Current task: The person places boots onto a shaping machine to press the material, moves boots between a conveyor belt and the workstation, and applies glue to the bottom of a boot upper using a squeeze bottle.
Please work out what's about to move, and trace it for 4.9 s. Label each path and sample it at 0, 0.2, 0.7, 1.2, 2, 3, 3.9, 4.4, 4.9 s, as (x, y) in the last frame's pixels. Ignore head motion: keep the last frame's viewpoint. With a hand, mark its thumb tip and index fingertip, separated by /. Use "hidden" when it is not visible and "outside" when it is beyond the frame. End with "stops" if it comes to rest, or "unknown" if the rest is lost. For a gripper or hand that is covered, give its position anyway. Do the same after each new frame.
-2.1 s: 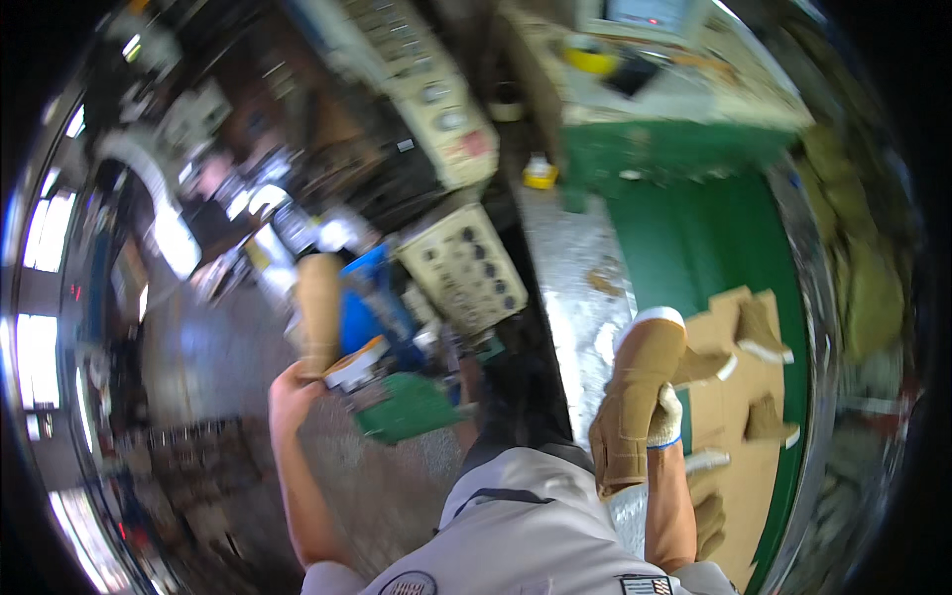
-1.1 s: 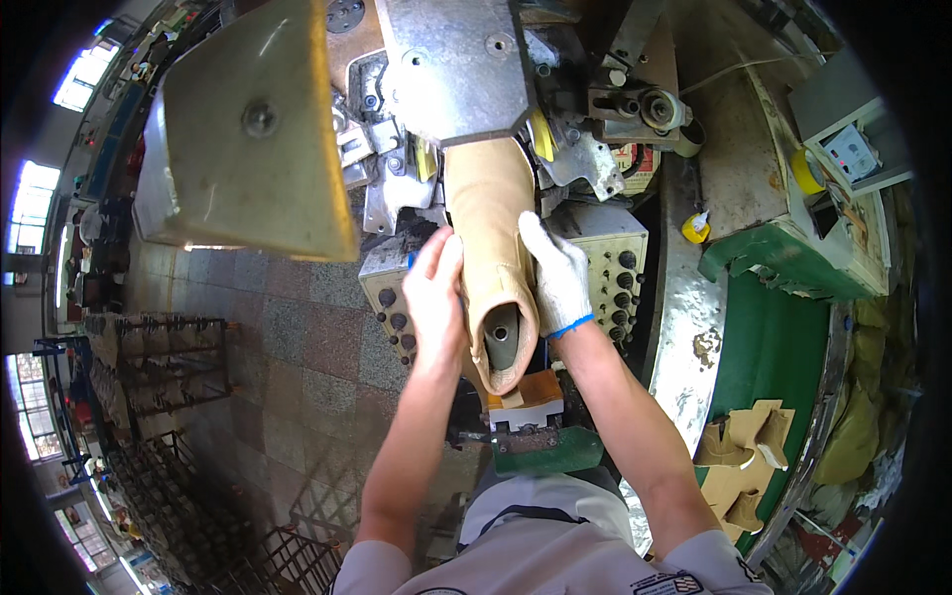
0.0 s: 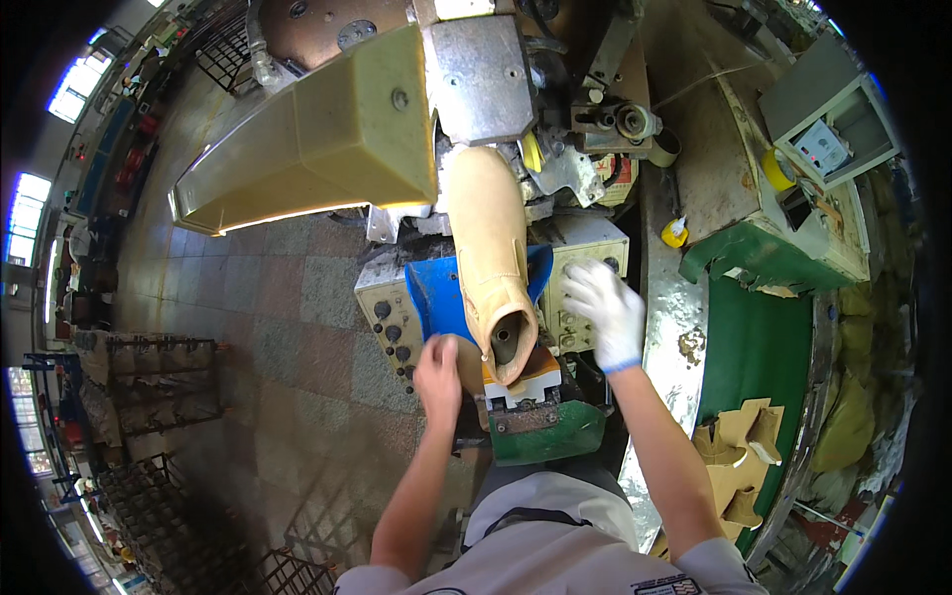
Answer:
tan suede boot: (466, 361) (461, 362) (418, 440) (693, 448) (700, 525) stops
tan suede boot: (489, 256) (489, 256) (489, 256) (489, 256) (466, 245) (471, 356) (458, 356) (455, 356) (457, 490)
tan suede boot: (717, 446) (717, 446) (717, 446) (717, 446) (718, 453) (503, 266) (490, 254) (483, 268) (483, 268)
left hand: (453, 340)/(438, 339) (491, 391)/(478, 392) (436, 480)/(420, 450) (396, 361)/(383, 344) (465, 304)/(442, 294) (442, 237)/(424, 215) (453, 260)/(482, 265) (477, 388)/(468, 389) (449, 510)/(448, 479)
right hand: (607, 270)/(586, 263) (672, 334)/(654, 320) (672, 378)/(646, 353) (730, 425)/(714, 408) (728, 469)/(714, 448) (531, 224)/(517, 213) (517, 233)/(503, 247) (663, 339)/(646, 329) (657, 433)/(609, 418)

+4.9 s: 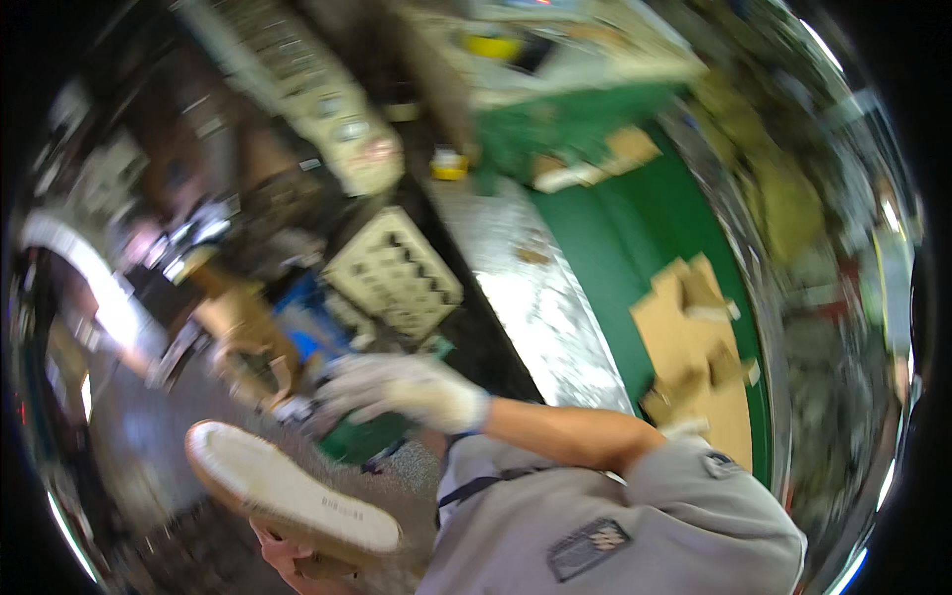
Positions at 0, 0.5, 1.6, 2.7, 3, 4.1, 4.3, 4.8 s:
tan suede boot: (293, 498) (665, 380) (675, 400) stops
tan suede boot: (242, 335) (242, 335) (263, 349) (315, 406) hidden hidden hidden (337, 395)
tan suede boot: (705, 293) (705, 293) (572, 307) (299, 339) (271, 315) (273, 314) (277, 314) (292, 316)
left hand: (300, 515)/(299, 494) (226, 380)/(221, 374) (275, 419)/(262, 397) (210, 324)/(226, 324) (229, 321)/(228, 311) (240, 329)/(276, 315) (247, 333)/(284, 320) (371, 418)/(363, 421)
right hand: (389, 387)/(347, 394) (667, 327)/(667, 344) (596, 292)/(560, 288) (291, 300)/(287, 286) (264, 278)/(260, 263) (268, 281)/(272, 298) (276, 286)/(280, 303) (459, 264)/(434, 260)

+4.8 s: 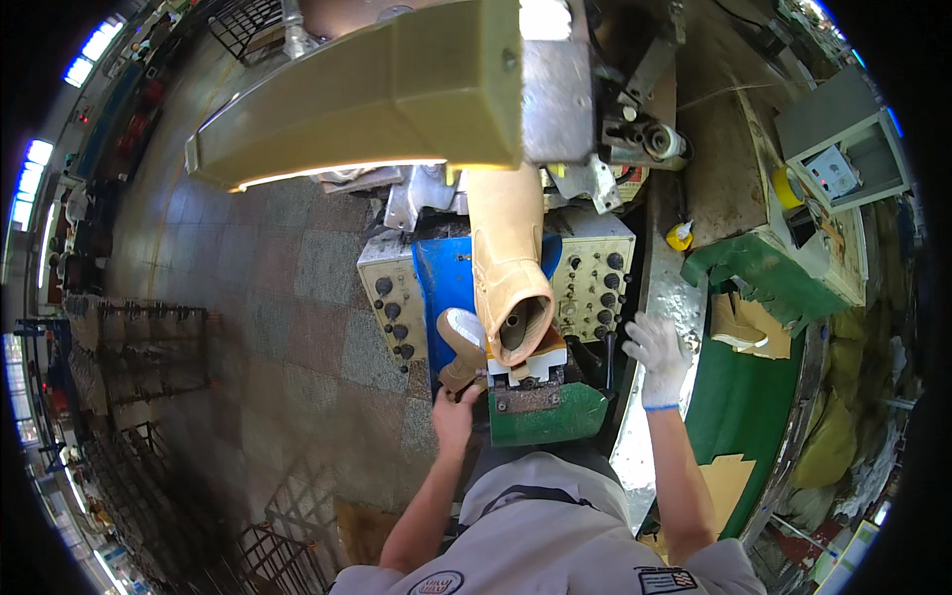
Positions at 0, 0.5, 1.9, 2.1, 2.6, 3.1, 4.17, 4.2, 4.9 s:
tan suede boot: (461, 348) (459, 333) (659, 578) (667, 570) (667, 570) (667, 570) hidden hidden hidden
tan suede boot: (708, 549) (708, 549) (708, 549) (708, 549) (716, 538) (716, 403) (505, 250) stops
left hand: (471, 387)/(454, 381) (477, 340)/(454, 337) (568, 247)/(547, 221) (579, 243)/(559, 222) (422, 267)/(404, 260) (706, 346)/(698, 328) (470, 252)/(489, 246) (471, 254)/(491, 249) (467, 245)/(496, 249)
right hand: (675, 332)/(653, 311) (664, 346)/(655, 331) (674, 557)/(668, 569) (685, 559)/(670, 573) (701, 549)/(703, 537) (723, 389)/(702, 370) (533, 216)/(520, 212) (534, 215)/(522, 211) (537, 217)/(517, 237)

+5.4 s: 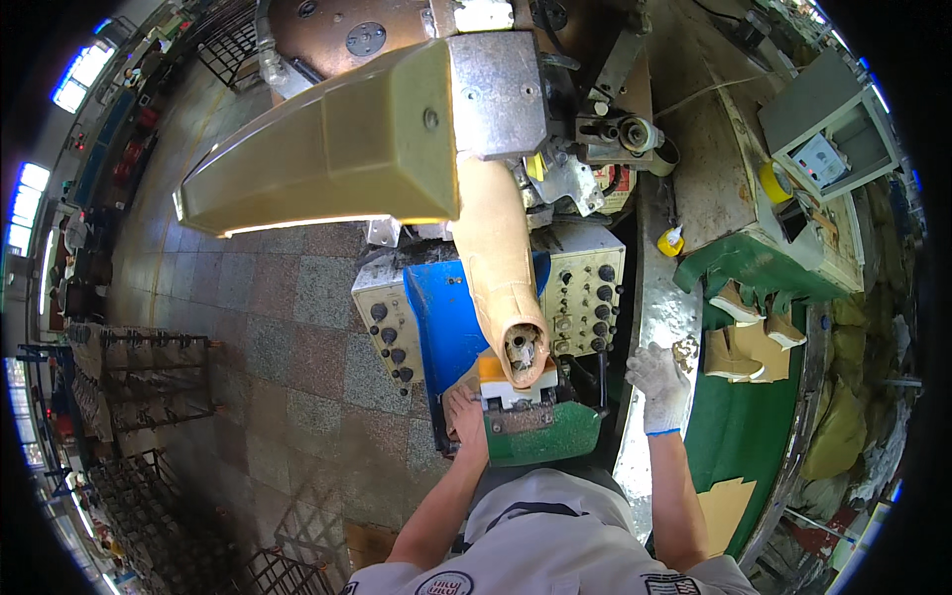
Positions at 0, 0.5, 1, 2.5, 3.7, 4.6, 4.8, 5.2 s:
tan suede boot: (464, 387) (423, 405) (447, 397) (694, 511) stops
tan suede boot: (500, 268) (500, 268) (500, 268) (672, 423) (610, 455) (609, 457) (607, 458) (617, 456)
small white glue squeeze bottle: (674, 237) (674, 237) (674, 237) (674, 237) (674, 237) (660, 234) (669, 236) (730, 313)
left hand: (470, 401)/(462, 388) (420, 439)/(419, 417) (480, 510)/(473, 474) (614, 436)/(612, 411) (662, 416)/(655, 379) (638, 420)/(624, 384) (638, 421)/(624, 387) (657, 420)/(652, 381)
right hand: (668, 356)/(649, 347) (651, 364)/(632, 351) (687, 411)/(606, 374) (745, 445)/(717, 383) (677, 343)/(669, 344) (654, 229)/(660, 230) (662, 230)/(667, 229) (723, 308)/(723, 300)

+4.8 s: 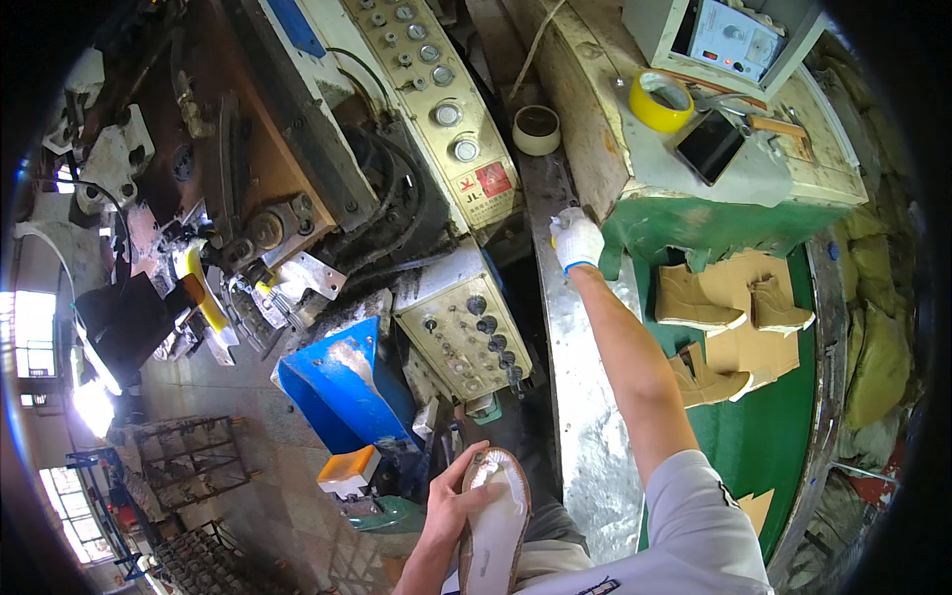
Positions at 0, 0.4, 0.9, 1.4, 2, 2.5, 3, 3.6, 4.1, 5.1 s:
tan suede boot: (492, 522) (508, 531) outside outside outside outside outside outside outside outside
small white glue squeeze bottle: (561, 226) (626, 325) outside outside outside outside outside outside outside outside
left hand: (496, 491)/(485, 446) (518, 491)/(514, 439) outside/(616, 544) outside outside outside outside unknown
right hand: (554, 221)/(564, 216) (619, 315)/(624, 299) (641, 571)/(669, 563) outside outside outside outside outside outside outside

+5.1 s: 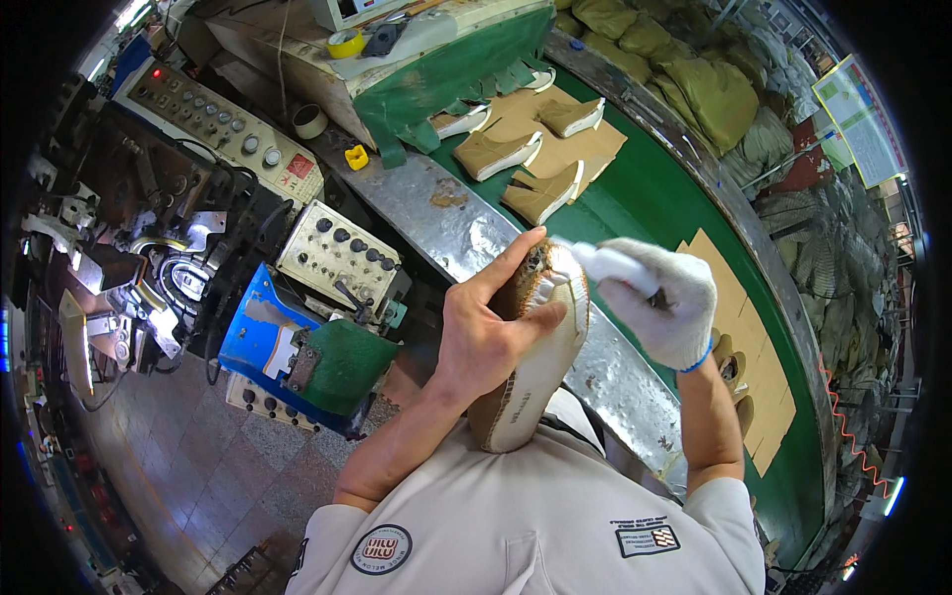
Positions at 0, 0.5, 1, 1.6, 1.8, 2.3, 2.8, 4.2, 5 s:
tan suede boot: (530, 347) (510, 356) (483, 358) (465, 349) (464, 346) (465, 341) (467, 341) (469, 355) (504, 373)
small white glue squeeze bottle: (607, 263) (582, 225) (567, 234) (530, 278) (527, 273) (525, 267) (520, 275) (545, 243) (585, 269)
left hand: (556, 308)/(540, 234) (533, 317)/(511, 246) (504, 320)/(482, 251) (475, 312)/(458, 241) (475, 307)/(457, 237) (486, 302)/(462, 234) (487, 303)/(465, 236) (485, 313)/(461, 244) (504, 319)/(504, 249)
right hand: (608, 275)/(606, 242) (582, 244)/(568, 221) (565, 250)/(560, 222) (525, 294)/(521, 260) (523, 287)/(516, 255) (523, 280)/(513, 251) (518, 289)/(506, 258) (553, 255)/(514, 233) (587, 280)/(565, 251)

